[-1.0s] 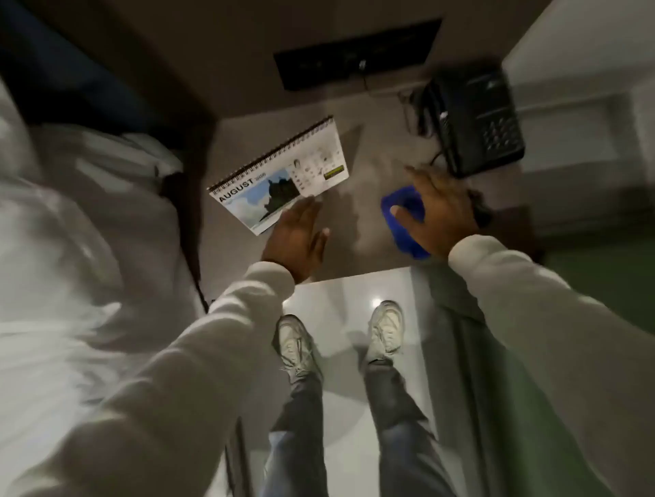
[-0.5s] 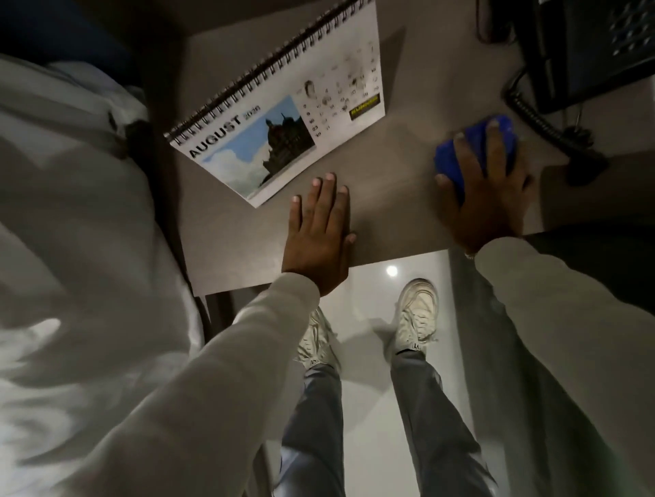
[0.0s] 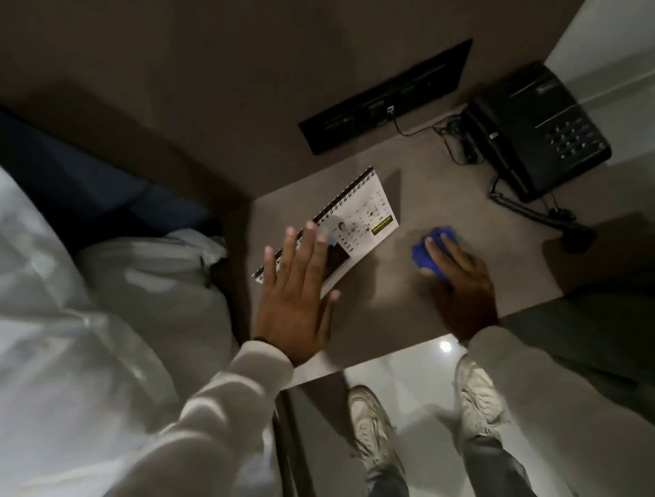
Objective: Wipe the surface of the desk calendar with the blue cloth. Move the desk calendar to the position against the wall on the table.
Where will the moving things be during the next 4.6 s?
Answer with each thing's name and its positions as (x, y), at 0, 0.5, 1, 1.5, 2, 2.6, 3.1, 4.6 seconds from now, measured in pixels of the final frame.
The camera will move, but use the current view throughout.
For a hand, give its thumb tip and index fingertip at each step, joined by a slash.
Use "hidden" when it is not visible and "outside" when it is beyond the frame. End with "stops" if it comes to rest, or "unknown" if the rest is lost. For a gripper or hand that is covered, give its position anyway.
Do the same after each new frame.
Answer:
white spiral desk calendar: (336, 234) (333, 240) (333, 244) (336, 239) (343, 241) (343, 239) (341, 238) (327, 251)
blue cloth: (436, 254) (382, 252) (353, 232) (366, 216) (342, 245) (350, 236) (342, 257) (480, 245)
left hand: (336, 288)/(319, 237) (333, 255)/(326, 185) (334, 260)/(340, 194) (337, 260)/(340, 193) (338, 262)/(343, 194) (338, 262)/(344, 196) (336, 259)/(343, 196) (288, 289)/(249, 270)
right hand: (428, 267)/(432, 243) (374, 247)/(399, 225) (333, 240)/(353, 216) (348, 221)/(369, 201) (317, 256)/(339, 235) (326, 243)/(348, 222) (322, 260)/(350, 241) (449, 278)/(465, 239)

